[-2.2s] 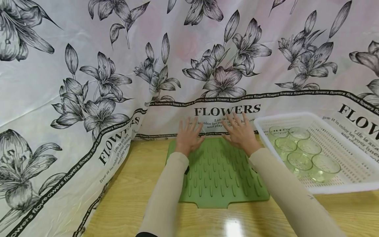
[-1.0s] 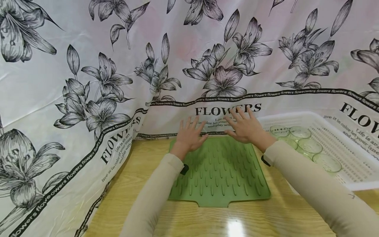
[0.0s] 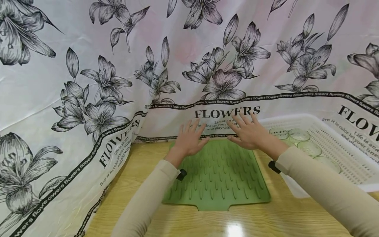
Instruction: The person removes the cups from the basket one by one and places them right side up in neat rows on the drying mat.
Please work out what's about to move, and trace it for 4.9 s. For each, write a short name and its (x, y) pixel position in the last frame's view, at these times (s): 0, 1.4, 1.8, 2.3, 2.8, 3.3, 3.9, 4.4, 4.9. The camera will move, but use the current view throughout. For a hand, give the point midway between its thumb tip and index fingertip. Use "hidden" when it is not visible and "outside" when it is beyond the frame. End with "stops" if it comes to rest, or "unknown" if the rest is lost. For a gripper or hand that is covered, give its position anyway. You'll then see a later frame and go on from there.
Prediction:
left hand: (211, 130) (211, 137) (210, 140) (209, 142) (207, 144) (201, 148) (196, 152) (190, 158) (186, 161)

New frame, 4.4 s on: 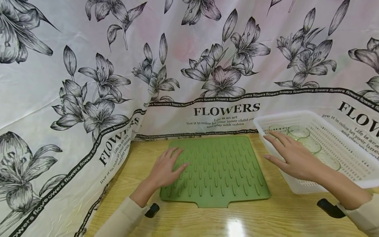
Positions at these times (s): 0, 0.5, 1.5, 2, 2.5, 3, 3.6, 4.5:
left hand: (189, 156) (185, 159) (176, 170) (175, 174) (174, 177) stops
right hand: (266, 145) (272, 144) (286, 148) (292, 150) (295, 151) (294, 153) (294, 155) (297, 157)

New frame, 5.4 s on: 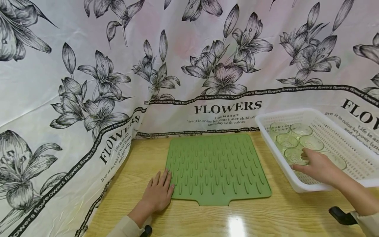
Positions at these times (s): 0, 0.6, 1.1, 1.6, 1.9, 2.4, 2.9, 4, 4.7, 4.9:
clear green glass cup: (296, 159) (295, 158) (294, 155) (293, 150) (292, 147) (287, 142) (268, 138) (237, 140) (223, 143) (220, 143)
right hand: (298, 157) (297, 157) (296, 152) (298, 146) (297, 143) (294, 137) (272, 133) (239, 135) (224, 139) (221, 140)

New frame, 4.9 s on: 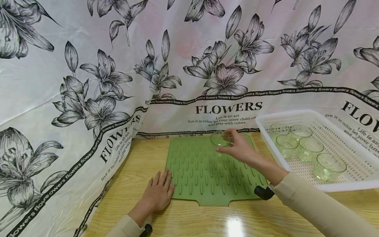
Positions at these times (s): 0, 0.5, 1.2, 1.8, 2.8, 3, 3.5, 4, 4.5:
clear green glass cup: (221, 143) (212, 143) (202, 144) (194, 145) (191, 146) stops
right hand: (222, 141) (213, 140) (203, 141) (196, 141) (194, 142) (195, 142) (200, 142) (209, 144) (219, 149)

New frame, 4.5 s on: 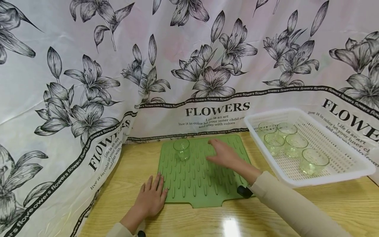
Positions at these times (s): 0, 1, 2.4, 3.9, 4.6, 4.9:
clear green glass cup: (313, 162) (313, 162) (313, 162) (311, 160) (312, 154) (311, 150)
right hand: (210, 149) (238, 146) (297, 149) (311, 158) (314, 150) (313, 145)

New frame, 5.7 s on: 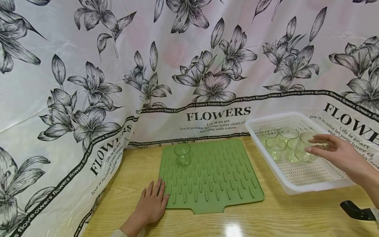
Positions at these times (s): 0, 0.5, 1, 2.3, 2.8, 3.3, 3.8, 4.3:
clear green glass cup: (307, 147) (299, 143) (292, 141) (273, 137) (263, 139) (252, 142) (244, 142) (236, 142)
right hand: (310, 142) (303, 138) (297, 135) (277, 133) (266, 134) (254, 136) (246, 137) (238, 137)

